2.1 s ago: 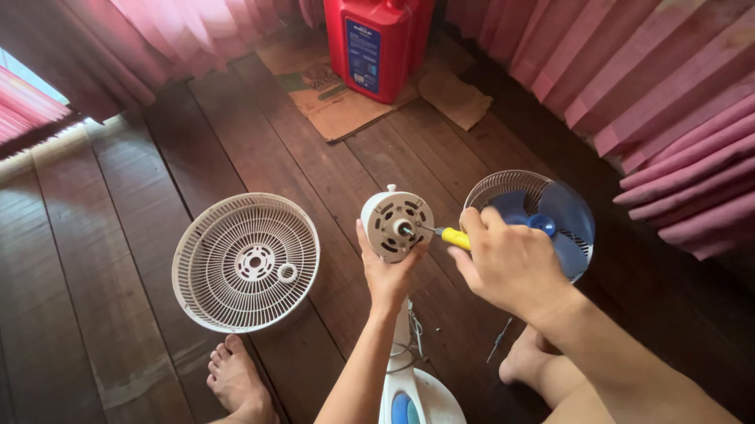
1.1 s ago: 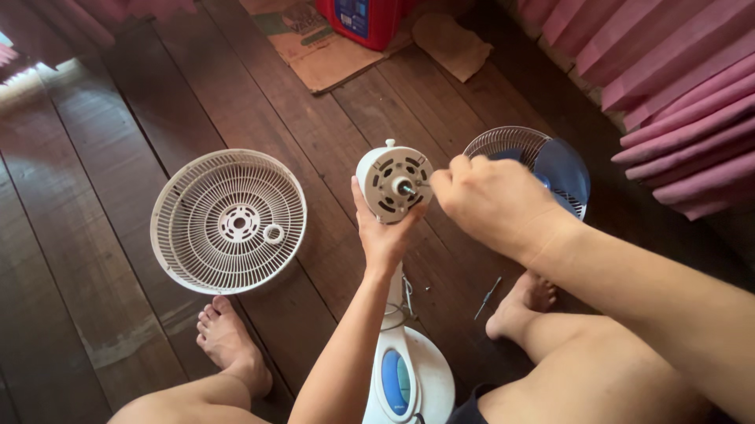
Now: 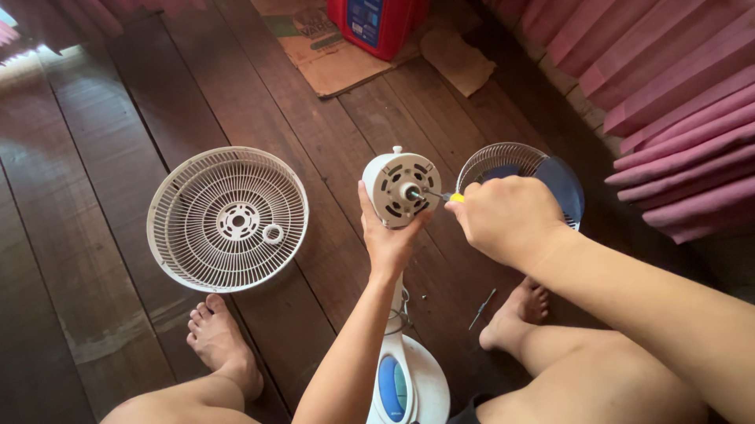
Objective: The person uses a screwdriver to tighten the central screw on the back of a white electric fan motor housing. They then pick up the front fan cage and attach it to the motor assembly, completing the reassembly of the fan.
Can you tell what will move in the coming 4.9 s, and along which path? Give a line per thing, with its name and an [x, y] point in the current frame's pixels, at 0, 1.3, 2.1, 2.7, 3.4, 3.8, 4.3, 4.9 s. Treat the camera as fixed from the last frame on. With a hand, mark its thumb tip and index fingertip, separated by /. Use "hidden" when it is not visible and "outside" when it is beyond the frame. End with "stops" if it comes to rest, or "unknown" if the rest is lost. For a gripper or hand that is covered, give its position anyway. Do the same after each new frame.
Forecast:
yellow-handled screwdriver: [455, 198] [450, 196] [454, 201] [441, 194] [452, 197] [450, 191] [438, 192] [452, 192]
right hand: [455, 209]/[480, 205] [451, 211]/[474, 201] [455, 214]/[473, 201] [461, 206]/[470, 201] [460, 211]/[462, 193] [449, 205]/[471, 196] [444, 195]/[470, 192] [452, 202]/[466, 183]

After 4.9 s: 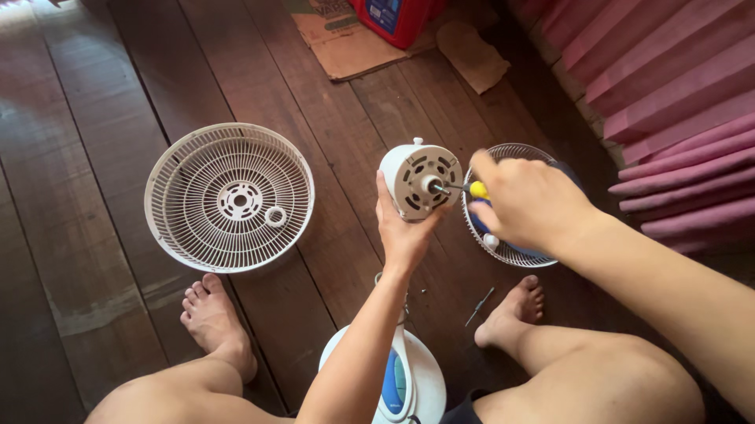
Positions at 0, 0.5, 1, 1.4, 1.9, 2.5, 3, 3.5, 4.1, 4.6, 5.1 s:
yellow-handled screwdriver: [477, 188] [478, 194] [479, 193] [485, 194] [482, 187] [477, 198] [482, 192] [488, 239] [429, 291] [426, 292] [503, 197]
right hand: [476, 199]/[491, 180] [479, 203]/[492, 188] [486, 205]/[494, 184] [473, 200]/[494, 200] [474, 191]/[495, 186] [481, 207]/[496, 199] [467, 199]/[488, 201] [479, 252]/[481, 250] [424, 296]/[430, 292] [430, 299]/[432, 294] [489, 179]/[490, 176]

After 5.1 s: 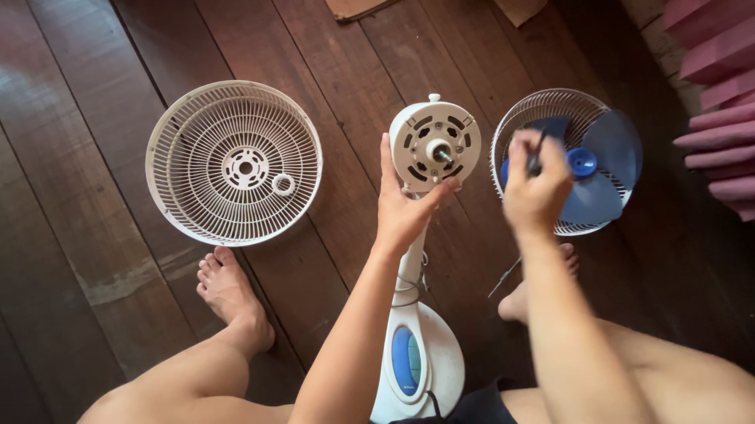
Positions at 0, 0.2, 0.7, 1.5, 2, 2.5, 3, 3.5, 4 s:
yellow-handled screwdriver: [534, 163] [509, 138] [466, 142] [458, 135] [461, 135] [475, 124] [474, 120] [469, 122] [471, 126]
left hand: [453, 184]/[385, 134] [458, 184]/[383, 133] [467, 181]/[388, 131] [467, 179]/[388, 132] stops
right hand: [518, 141]/[520, 137] [475, 131]/[476, 122] [446, 154]/[445, 136] [442, 153]/[438, 138] [442, 150]/[452, 132] [450, 145]/[463, 127] [451, 140]/[461, 129] stops

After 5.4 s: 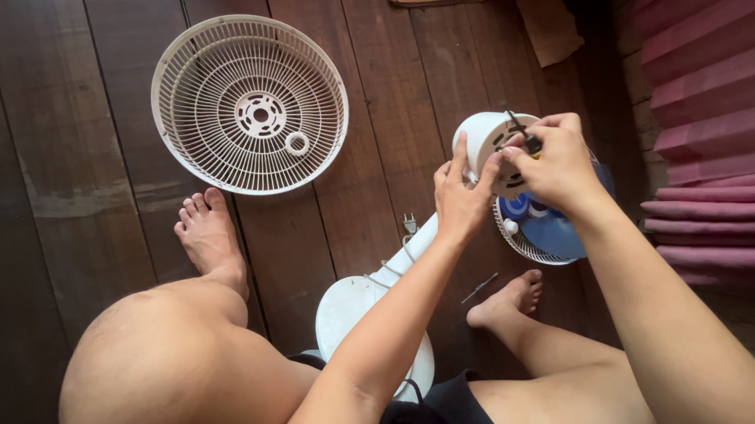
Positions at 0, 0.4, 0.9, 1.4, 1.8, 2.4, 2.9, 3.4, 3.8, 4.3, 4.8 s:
yellow-handled screwdriver: [532, 144] [534, 144] [568, 134] [570, 190] [563, 185] [561, 176] [552, 167] [543, 159] [544, 158] [556, 161] [573, 164]
white fan body with motor housing: [493, 152] [494, 152] [502, 154] [505, 159] [505, 160] [507, 160] [500, 153] [496, 150] [500, 153] stops
left hand: [497, 161]/[461, 132] [497, 160]/[461, 134] [488, 157]/[457, 134] [495, 161]/[462, 135] [495, 162]/[462, 136] [506, 174]/[465, 137] [511, 195]/[450, 135] stops
right hand: [507, 152]/[516, 145] [506, 150]/[520, 146] [546, 142]/[556, 117] [570, 203]/[579, 182] [559, 195]/[565, 177] [562, 186]/[566, 170] [548, 180]/[566, 165] [548, 168]/[576, 167] [547, 170]/[574, 151] [553, 171]/[575, 139] [575, 164]/[600, 127]

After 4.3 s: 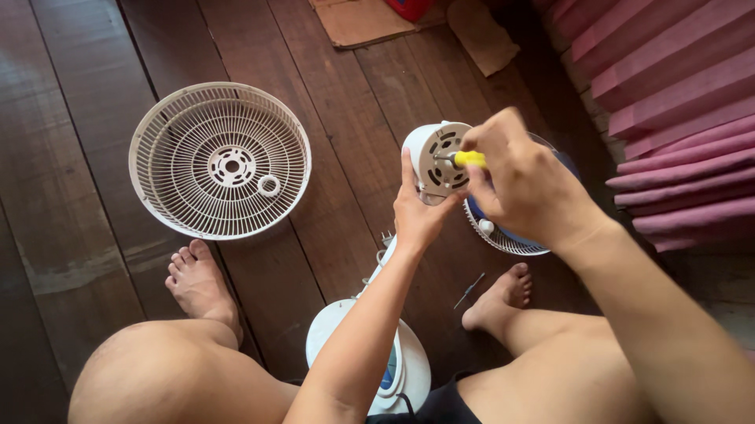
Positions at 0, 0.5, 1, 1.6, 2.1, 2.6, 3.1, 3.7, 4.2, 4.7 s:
right hand: [468, 168]/[476, 139] [478, 159]/[488, 125] [468, 159]/[493, 147] [480, 156]/[494, 151] [468, 156]/[490, 143] [481, 163]/[496, 152] [473, 168]/[504, 164] [471, 176]/[488, 158] [464, 165]/[490, 163] [469, 169]/[485, 157]

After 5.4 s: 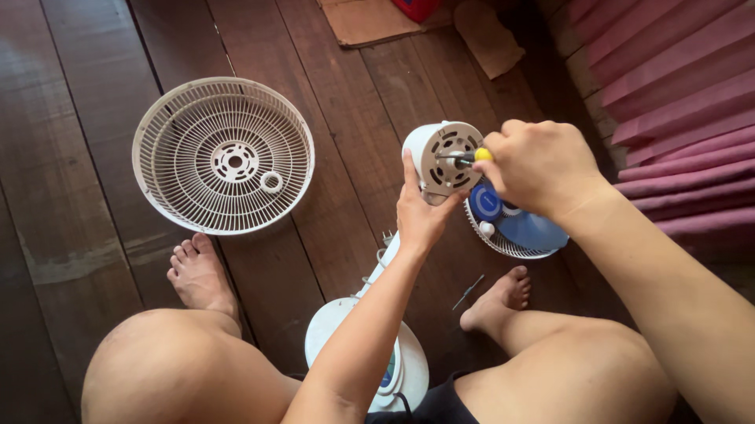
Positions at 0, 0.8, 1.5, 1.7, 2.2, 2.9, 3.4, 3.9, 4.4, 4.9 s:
yellow-handled screwdriver: [480, 155] [465, 151] [466, 160] [475, 156] [474, 162] [473, 158] [477, 164] [472, 157] [465, 161] [453, 157]
right hand: [477, 167]/[497, 159] [464, 164]/[485, 145] [471, 172]/[481, 146] [473, 162]/[492, 151] [480, 171]/[482, 150] [469, 166]/[486, 154] [471, 171]/[485, 158] [478, 167]/[480, 146] [477, 172]/[484, 158] [483, 179]/[481, 163]

